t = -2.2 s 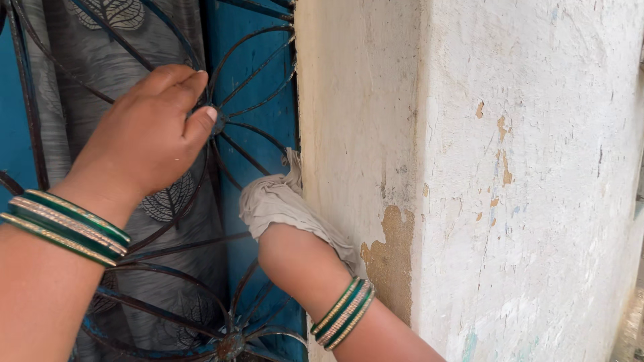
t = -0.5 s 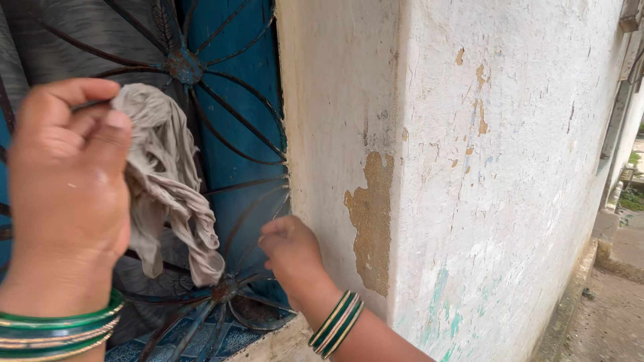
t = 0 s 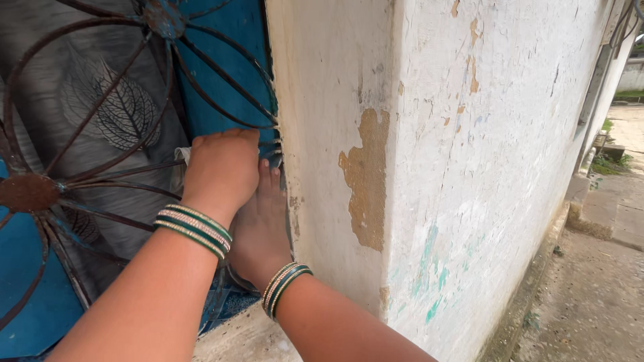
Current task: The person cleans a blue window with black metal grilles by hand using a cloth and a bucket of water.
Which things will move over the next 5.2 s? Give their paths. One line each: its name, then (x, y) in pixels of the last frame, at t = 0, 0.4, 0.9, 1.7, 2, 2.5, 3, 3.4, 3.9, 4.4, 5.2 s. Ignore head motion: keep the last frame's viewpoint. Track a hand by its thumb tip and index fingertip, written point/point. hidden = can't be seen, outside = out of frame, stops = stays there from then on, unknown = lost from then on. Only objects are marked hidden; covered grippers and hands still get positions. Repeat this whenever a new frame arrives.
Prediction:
light grey cleaning cloth: (181, 166) (160, 210) (249, 185) (230, 198) (219, 275) (165, 329) outside (143, 356) (191, 310) (204, 306) outside
left hand: (250, 154)/(248, 135) (227, 165)/(227, 154) (222, 183)/(235, 162) (260, 196)/(262, 175) (251, 270)/(257, 233) (202, 331)/(213, 291) (172, 339)/(160, 319) (169, 355)/(158, 324) (176, 320)/(168, 305) (193, 310)/(175, 301) outside/(161, 351)
right hand: (230, 218)/(251, 173) (246, 238)/(244, 219) (263, 270)/(272, 227) (257, 272)/(267, 242) (264, 278)/(273, 242) (253, 299)/(248, 281) (249, 292)/(243, 288) (237, 288)/(233, 279) (231, 272)/(232, 305) (238, 273)/(231, 302) (233, 274)/(226, 300)

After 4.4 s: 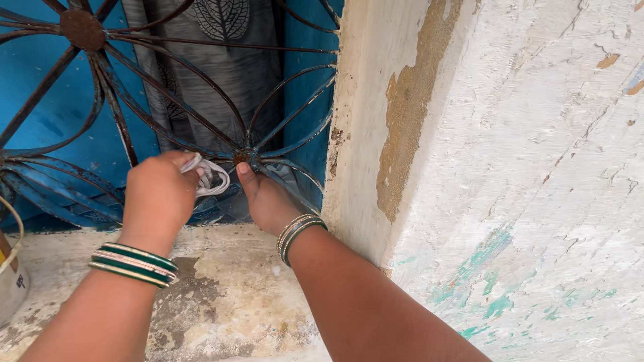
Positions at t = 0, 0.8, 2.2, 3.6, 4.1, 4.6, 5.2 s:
light grey cleaning cloth: (208, 176) (168, 206) (215, 176) (197, 219) (203, 227) (205, 244) (190, 197)
left hand: (193, 172)/(187, 158) (162, 205)/(160, 188) (205, 200)/(202, 174) (181, 222)/(178, 200) (179, 221)/(184, 197) (206, 209)/(205, 188) (203, 140)/(199, 134)
right hand: (241, 163)/(246, 190) (239, 162)/(246, 186) (239, 163)/(246, 164) (245, 171)/(251, 176) (246, 172)/(251, 182) (231, 199)/(232, 186) (241, 155)/(245, 149)

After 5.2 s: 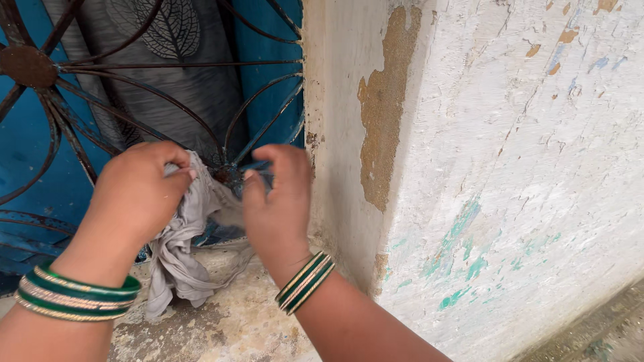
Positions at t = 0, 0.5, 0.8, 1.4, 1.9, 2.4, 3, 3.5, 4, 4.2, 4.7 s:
light grey cleaning cloth: (189, 229) (216, 146) (211, 141) (245, 220) (234, 226) (234, 220) (232, 227) (245, 201) (223, 217) (240, 192) (221, 179)
left hand: (191, 174)/(185, 168) (146, 131)/(150, 117) (164, 166)/(173, 140) (164, 161)/(171, 143) (159, 163)/(162, 146) (159, 164)/(164, 148) (160, 163)/(163, 147) (163, 161)/(167, 150) (159, 159)/(164, 151) (165, 161)/(168, 151) (163, 163)/(168, 155)
right hand: (234, 180)/(235, 174) (206, 170)/(230, 141) (198, 178)/(204, 146) (264, 210)/(257, 187) (246, 210)/(245, 187) (247, 212)/(242, 197) (252, 206)/(246, 195) (253, 179)/(259, 171) (237, 179)/(234, 169) (257, 159)/(259, 148) (222, 172)/(213, 146)

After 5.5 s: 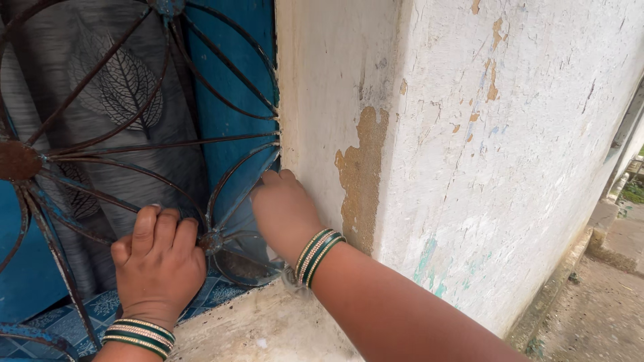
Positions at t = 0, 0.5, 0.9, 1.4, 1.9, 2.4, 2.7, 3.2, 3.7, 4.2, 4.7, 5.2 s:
light grey cleaning cloth: (277, 256) (232, 241) (256, 225) (215, 202) (188, 200) (219, 261) (222, 274) (199, 203) (198, 201) (159, 192) (28, 113) (103, 232)
left hand: (186, 239)/(190, 228) (186, 234)/(188, 228) (186, 237)/(192, 227) (192, 241)/(192, 225) (200, 204)/(184, 184) (219, 182)/(219, 178) (231, 168)/(233, 157) (189, 223)/(209, 191) (192, 218)/(204, 185) (187, 220)/(204, 191) (49, 164)/(49, 123) (119, 285)/(126, 242)
right hand: (268, 211)/(258, 201) (241, 223)/(222, 209) (256, 191)/(242, 171) (226, 234)/(217, 219) (227, 200)/(223, 185) (226, 245)/(215, 214) (222, 240)/(212, 219) (214, 256)/(211, 217) (212, 242)/(209, 210) (210, 252)/(209, 217) (120, 228)/(106, 170) (136, 218)/(139, 163)

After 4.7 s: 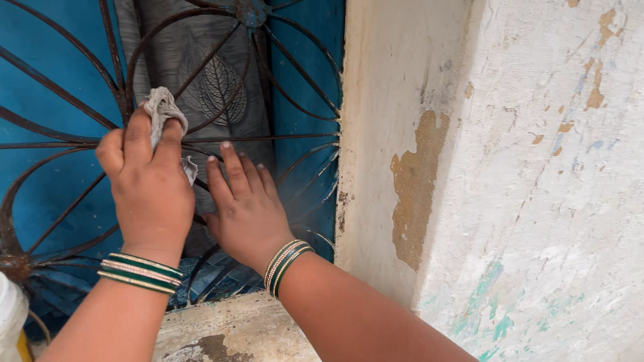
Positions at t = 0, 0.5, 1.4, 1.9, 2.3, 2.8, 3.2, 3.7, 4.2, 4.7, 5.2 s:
light grey cleaning cloth: (166, 119) (202, 215) (125, 307) (78, 287) (239, 290) (163, 209) (214, 267) (212, 254) (227, 271) (262, 240) (188, 234)
left hand: (174, 158)/(178, 126) (207, 260)/(216, 226) (206, 250)/(213, 231) (183, 234)/(190, 217) (225, 272)/(245, 241) (171, 222)/(181, 204) (207, 224)/(216, 210) (200, 206)/(208, 190) (211, 219)/(227, 200) (254, 253)/(267, 214) (211, 169)/(224, 153)
right hand: (213, 213)/(210, 166) (226, 208)/(234, 162) (235, 211)/(233, 171) (249, 230)/(235, 176) (263, 222)/(242, 190) (269, 224)/(239, 194) (278, 242)/(256, 202) (300, 254)/(294, 221) (307, 247)/(301, 225) (302, 251)/(298, 225) (288, 224)/(293, 195)

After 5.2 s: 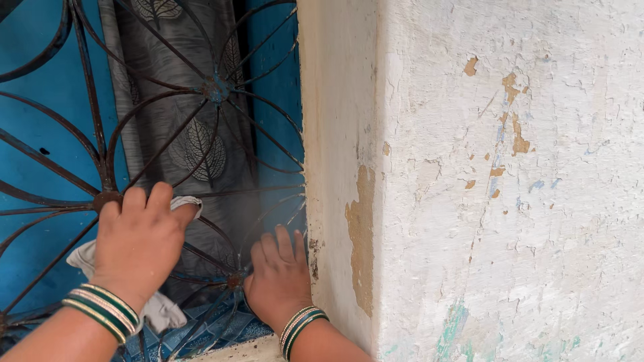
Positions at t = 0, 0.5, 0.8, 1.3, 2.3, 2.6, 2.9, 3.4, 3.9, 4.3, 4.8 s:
light grey cleaning cloth: (151, 292) (175, 217) (210, 241) (215, 249) (206, 258) (184, 234) (142, 243) (139, 175) (162, 177) (177, 137) (133, 180)
left hand: (175, 230)/(190, 214) (180, 234)/(197, 214) (196, 255)/(212, 232) (211, 275)/(220, 251) (203, 220)/(217, 207) (171, 195)/(188, 169) (141, 200)/(150, 192) (92, 127)/(75, 101) (88, 136)/(74, 97) (84, 135)/(74, 100) (82, 128)/(68, 96)
right hand: (253, 276)/(256, 247) (243, 271)/(249, 244) (246, 266)/(246, 242) (250, 272)/(246, 242) (234, 242)/(234, 229) (222, 211)/(235, 200) (116, 199)/(137, 172) (123, 200)/(120, 189) (123, 200)/(125, 194) (152, 164)/(161, 157) (116, 197)/(119, 188)

